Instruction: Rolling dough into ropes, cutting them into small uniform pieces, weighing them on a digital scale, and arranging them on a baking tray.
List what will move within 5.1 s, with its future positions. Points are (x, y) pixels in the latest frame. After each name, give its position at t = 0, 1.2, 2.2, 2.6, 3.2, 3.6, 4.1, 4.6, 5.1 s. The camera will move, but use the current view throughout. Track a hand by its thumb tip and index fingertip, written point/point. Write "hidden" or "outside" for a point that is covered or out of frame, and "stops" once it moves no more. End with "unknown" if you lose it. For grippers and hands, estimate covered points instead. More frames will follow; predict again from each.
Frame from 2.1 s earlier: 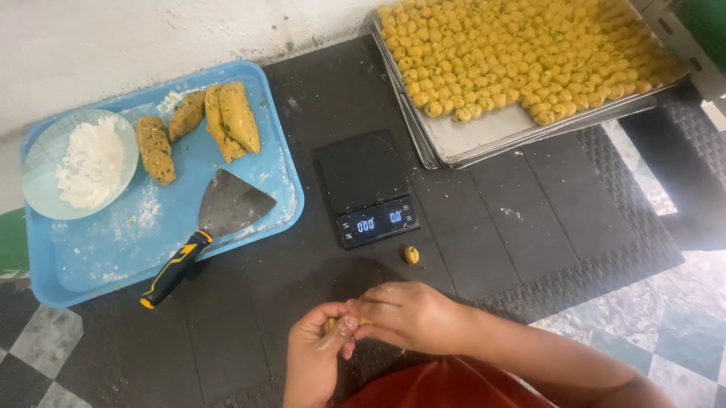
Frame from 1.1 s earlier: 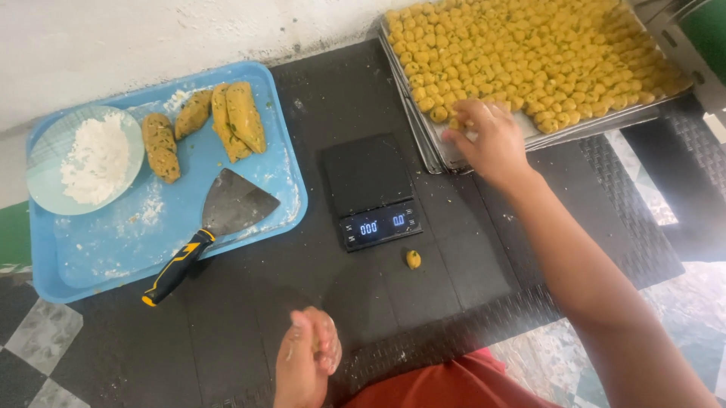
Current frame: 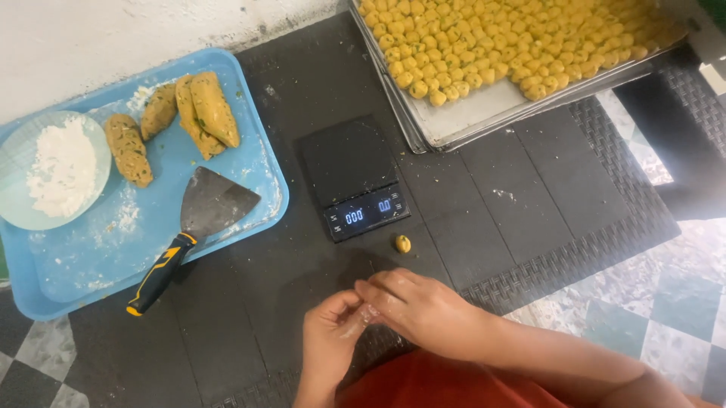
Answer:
small yellow dough piece: hidden (337, 166) (339, 165) (341, 162) (341, 162) (319, 235) hidden hidden hidden
left hand: (376, 305)/(375, 308) (356, 312)/(352, 305) (318, 321)/(318, 318) (316, 314)/(322, 310) (323, 305)/(327, 304) (309, 286)/(313, 269) (352, 300)/(352, 288) (359, 310)/(368, 308) (327, 312)/(327, 313)
right hand: (371, 316)/(360, 288) (355, 322)/(347, 313) (340, 159)/(338, 155) (362, 150)/(353, 127) (351, 156)/(344, 141) (327, 239)/(309, 219) (355, 296)/(343, 281) (367, 323)/(356, 309) (385, 183)/(402, 207)

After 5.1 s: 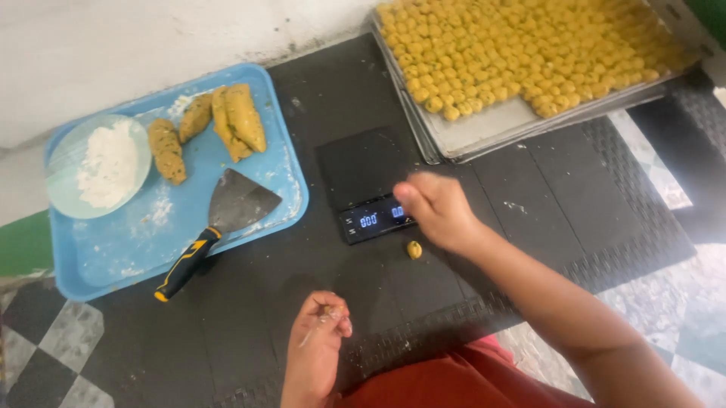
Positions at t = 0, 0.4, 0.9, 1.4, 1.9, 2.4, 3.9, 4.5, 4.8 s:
small yellow dough piece: hidden (368, 175) (371, 176) (436, 116) hidden hidden hidden hidden hidden
small yellow dough piece: (414, 249) (414, 249) (414, 249) (414, 249) (414, 249) (373, 172) (394, 287) (409, 249) (394, 223)
left hand: (340, 309)/(340, 310) (318, 319)/(326, 322) (303, 305)/(333, 325) (334, 302)/(341, 310) (332, 301)/(337, 291) (354, 302)/(367, 314) (390, 298)/(388, 282) (352, 308)/(350, 303) (297, 307)/(310, 313)
right hand: (402, 187)/(416, 212) (395, 163)/(385, 148) (364, 187)/(359, 173) (434, 119)/(434, 111) (420, 238)/(405, 229) (371, 180)/(369, 162) (397, 293)/(394, 278) (403, 260)/(382, 255) (374, 167)/(360, 163)

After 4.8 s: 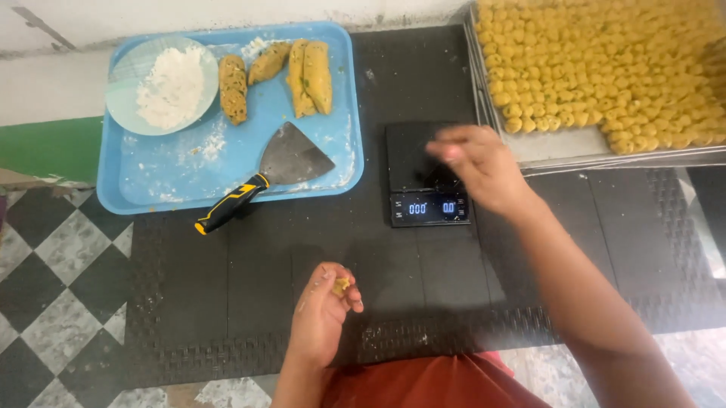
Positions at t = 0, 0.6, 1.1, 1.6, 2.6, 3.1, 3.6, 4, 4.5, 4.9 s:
black digital scale: (428, 175) (428, 175) (428, 175) (428, 175) (428, 175) (428, 175) (428, 175) (428, 175) (424, 154) (434, 135)
herb-flecked yellow dough log: (233, 88) (233, 88) (233, 88) (233, 88) (233, 88) (231, 99) (234, 104) (241, 105) (333, 227) (431, 239)
small yellow dough piece: (447, 215) (432, 155) (512, 126) hidden hidden hidden hidden hidden hidden hidden
left hand: (332, 272)/(344, 281) (329, 259)/(341, 298) (348, 277)/(366, 283) (361, 270)/(360, 285) (230, 105)/(235, 99) (239, 60)/(236, 65) (256, 66)/(231, 54) (247, 96)/(235, 68) (347, 229)/(341, 203) (438, 288)/(427, 242)
right hand: (449, 154)/(430, 147) (461, 153)/(456, 141) (493, 136)/(499, 123) (651, 127)/(643, 122) (542, 241)/(545, 222) (530, 267)/(533, 260) (530, 266)/(533, 260) (503, 270)/(513, 252) (418, 212)/(425, 160) (463, 169)/(473, 141)

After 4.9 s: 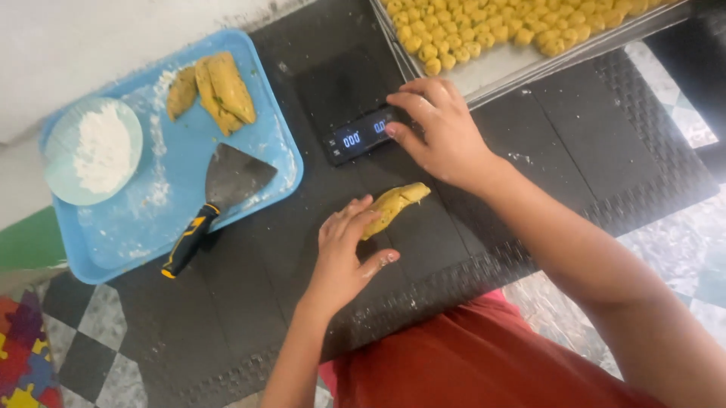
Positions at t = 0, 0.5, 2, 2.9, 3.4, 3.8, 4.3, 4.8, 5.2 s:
herb-flecked yellow dough log: (389, 207) (394, 236) (383, 232) (393, 270) (377, 212) (399, 278) (400, 296) (373, 232) (391, 276)
left hand: (400, 254)/(379, 214) (301, 274)/(305, 264) (304, 278)/(307, 268) (407, 275)/(379, 231) (361, 181)/(320, 149) (399, 311)/(374, 262) (396, 365)/(376, 310) (363, 213)/(319, 178) (402, 305)/(379, 262)
right hand: (388, 131)/(389, 99) (349, 275)/(335, 231) (329, 291)/(319, 237) (388, 276)/(384, 231) (333, 172)/(329, 126) (400, 299)/(381, 249) (423, 337)/(390, 303) (336, 193)/(339, 142) (383, 287)/(374, 246)

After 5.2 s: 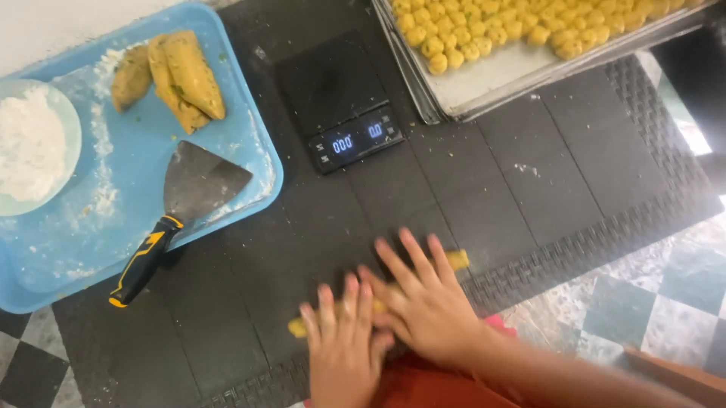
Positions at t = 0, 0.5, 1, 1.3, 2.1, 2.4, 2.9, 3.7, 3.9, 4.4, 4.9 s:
herb-flecked yellow dough log: (379, 301) (370, 286) (356, 240) (369, 281) (364, 233) (385, 290) (371, 234) (375, 284) (357, 264) (381, 305) (350, 243)
left hand: (392, 337)/(366, 288) (391, 358)/(353, 283) (344, 248)/(300, 205) (393, 338)/(352, 286) (350, 281)/(322, 235) outside/(345, 339) (343, 269)/(308, 224) (274, 366)/(267, 347) (288, 315)/(251, 279) (340, 371)/(299, 325) (154, 267)/(130, 251)
right hand: (371, 318)/(361, 270) (364, 323)/(339, 290) (316, 251)/(302, 201) (358, 332)/(341, 288) (388, 241)/(393, 177) (453, 332)/(449, 269) (394, 234)/(397, 165) (489, 261)/(466, 242) (419, 246)/(410, 198) (437, 310)/(428, 256) (398, 286)/(386, 226)

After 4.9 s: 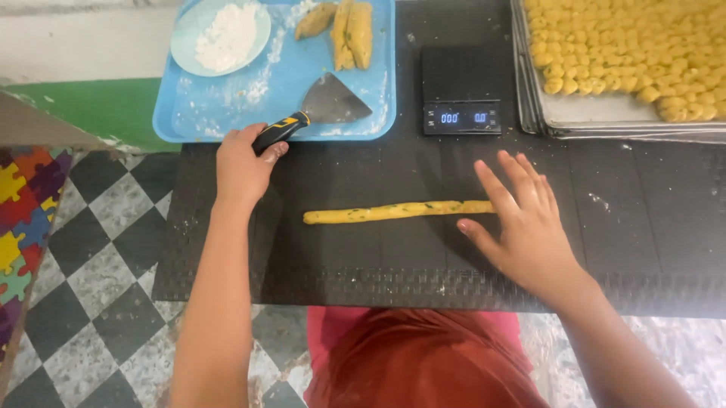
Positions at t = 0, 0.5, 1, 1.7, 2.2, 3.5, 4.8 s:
scraper with black and yellow handle: (303, 117) (516, 193) (586, 162) (558, 170) (527, 145) (446, 147) (368, 190)
herb-flecked yellow dough log: (414, 210) (414, 210) (423, 210) (403, 215) (386, 214) (363, 222) (353, 231)
left hand: (281, 141)/(267, 126) (520, 256)/(489, 153) (527, 215)/(530, 199) (490, 220)/(489, 202) (473, 233)/(477, 214) (412, 242)/(414, 223) (342, 239)/(337, 217)
right hand: (465, 225)/(479, 168) (488, 176)/(507, 145) (572, 135)/(587, 139) (533, 143)/(543, 148) (512, 116)/(519, 128) (418, 124)/(434, 133) (336, 167)/(350, 172)

